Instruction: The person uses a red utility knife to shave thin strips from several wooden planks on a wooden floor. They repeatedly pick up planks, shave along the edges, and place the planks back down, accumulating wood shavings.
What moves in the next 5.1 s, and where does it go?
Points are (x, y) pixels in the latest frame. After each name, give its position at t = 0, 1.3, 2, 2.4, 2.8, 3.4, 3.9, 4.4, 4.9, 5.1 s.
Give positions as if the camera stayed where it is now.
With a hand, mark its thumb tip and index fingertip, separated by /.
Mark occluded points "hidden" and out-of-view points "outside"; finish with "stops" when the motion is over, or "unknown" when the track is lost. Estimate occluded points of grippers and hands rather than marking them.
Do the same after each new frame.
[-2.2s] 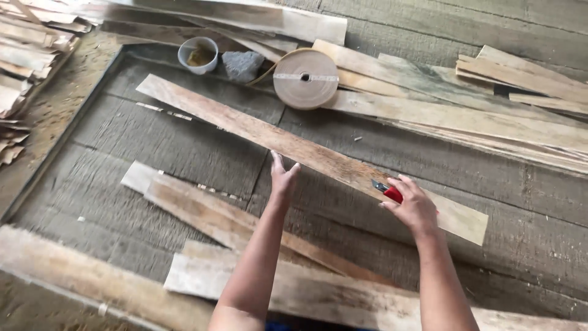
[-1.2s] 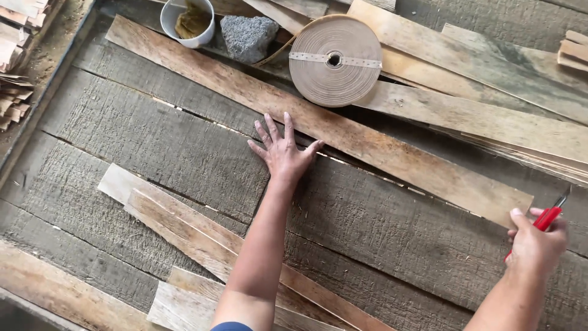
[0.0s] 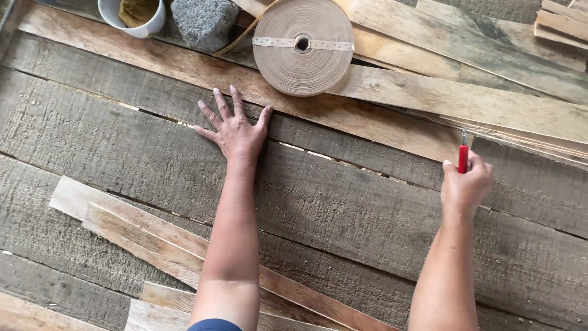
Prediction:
red utility knife: (463, 156) (419, 325) (485, 330) outside outside outside outside outside outside outside
short tan wooden strip: (253, 90) (247, 53) stops
reddish knotted wooden strip: (253, 274) (253, 274) (400, 302) (494, 326) outside outside outside outside outside outside
wide pale wooden strip: (165, 320) outside outside outside stops
left hand: (271, 108)/(232, 87) outside outside (387, 320)/(380, 303) outside/(431, 328) outside outside outside outside outside
right hand: (448, 163)/(465, 156) outside outside outside outside outside outside outside outside outside

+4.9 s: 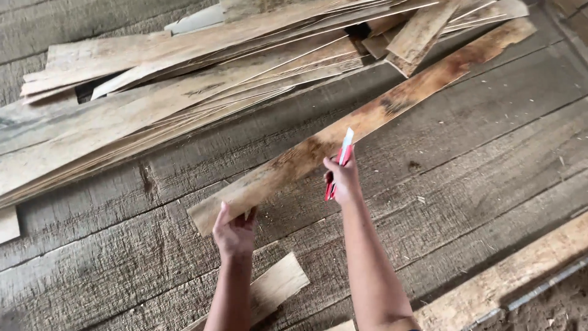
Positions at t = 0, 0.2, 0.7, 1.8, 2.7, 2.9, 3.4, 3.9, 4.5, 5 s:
red utility knife: (341, 163) (337, 149) (324, 128) (319, 122) (320, 122) (326, 120) (340, 120) (341, 119) (337, 117) (335, 119)
reddish knotted wooden strip: (354, 126) (345, 110) (329, 92) (344, 86) (348, 85) (348, 87) (337, 86) (335, 85) (331, 83) (325, 86)
left hand: (220, 201)/(229, 199) (224, 178)/(228, 179) (223, 146)/(192, 152) (227, 152)/(208, 143) (225, 149)/(208, 147) (224, 151)/(210, 152) (223, 154)/(209, 153) (217, 152)/(208, 149) (218, 150)/(206, 140) (214, 152)/(204, 145)
right hand: (325, 158)/(339, 147) (322, 145)/(340, 132) (309, 127)/(316, 124) (306, 115)/(310, 120) (307, 117)/(313, 119) (312, 116)/(319, 116) (329, 112)/(335, 110) (328, 111)/(336, 108) (325, 110)/(338, 108) (323, 111)/(338, 108)

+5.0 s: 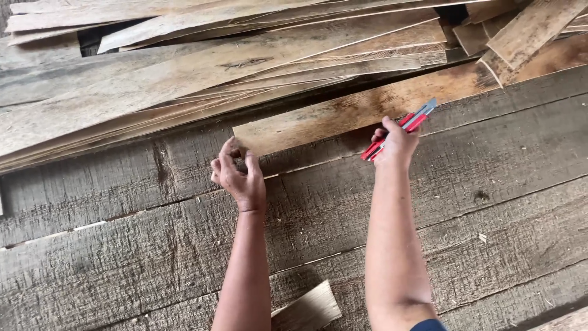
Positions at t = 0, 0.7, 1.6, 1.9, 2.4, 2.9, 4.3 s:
red utility knife: (400, 130) (395, 107) (419, 154) (426, 254) (357, 329) outside (425, 278)
reddish knotted wooden strip: (413, 94) (417, 92) (430, 113) (302, 207) (226, 247) (234, 255) (264, 276)
left hand: (250, 151)/(239, 142) (264, 150)/(241, 134) (246, 177)/(225, 169) (53, 320)/outside (264, 263)/(257, 227) (265, 263)/(268, 237) (376, 290)/(397, 266)
right hand: (387, 118)/(405, 115) (381, 118)/(395, 119) (410, 140)/(416, 143) (408, 240)/(426, 241) outside/(349, 323) outside (409, 271)/(410, 247)

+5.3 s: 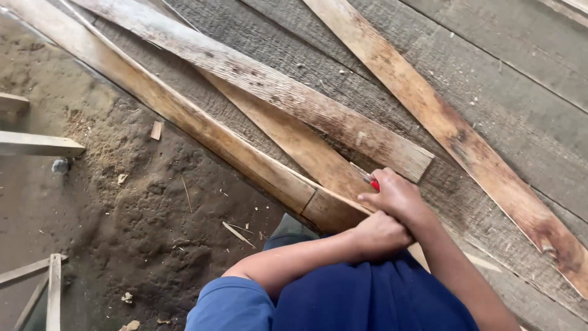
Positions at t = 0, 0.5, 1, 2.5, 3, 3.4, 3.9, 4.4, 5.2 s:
red utility knife: (373, 183) (425, 171) (490, 201) hidden (530, 243) (548, 207) (587, 221) (546, 214) (494, 219)
wide pale wooden strip: (239, 147) (251, 150) (260, 146) (260, 146) (260, 146) (260, 146) (260, 146) (270, 147) (302, 122)
long speckled tan wooden strip: (289, 136) (371, 136) (388, 132) (415, 127) (465, 135) (476, 136) (490, 129) (449, 116) (428, 124)
brown-spotted pale wooden strip: (253, 78) (276, 75) (319, 87) (310, 95) stops
left hand: (406, 237)/(417, 232) (401, 234)/(412, 228) (330, 117)/(335, 122) (393, 110)/(391, 106) (435, 114)/(433, 114) (456, 119)/(450, 122) (438, 88)/(440, 95) (398, 77)/(398, 87) (344, 140)/(337, 108)
right hand: (361, 197)/(374, 186) (427, 165)/(425, 162) (514, 202)/(499, 203) outside (568, 217)/(551, 215) (556, 180)/(554, 195) outside (509, 211)/(507, 205) (477, 220)/(481, 225)

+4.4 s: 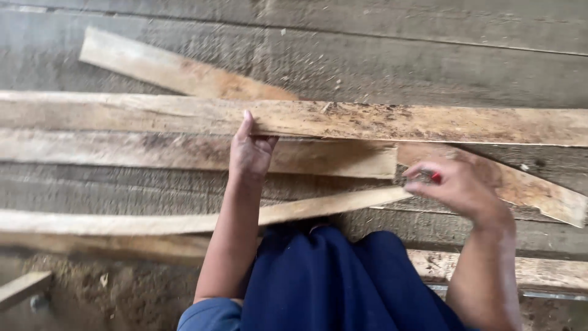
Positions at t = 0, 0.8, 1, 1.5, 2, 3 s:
red utility knife: (435, 177) (405, 192) (402, 194) (414, 192) (399, 235) (557, 124)
wide pale wooden strip: (184, 223) (209, 173) (215, 169) (221, 179) (238, 165) (398, 80)
long speckled tan wooden strip: (317, 120) (302, 138) stops
left hand: (247, 111)/(256, 118) (237, 192)/(210, 170) (241, 191)/(218, 169) (239, 207)/(223, 180) (249, 179)/(245, 180) (320, 100)/(322, 102)
right hand: (405, 190)/(405, 179) (391, 200)/(399, 200) (389, 200)/(400, 185) (397, 204)/(402, 202) (375, 238)/(375, 233) (580, 88)/(572, 98)

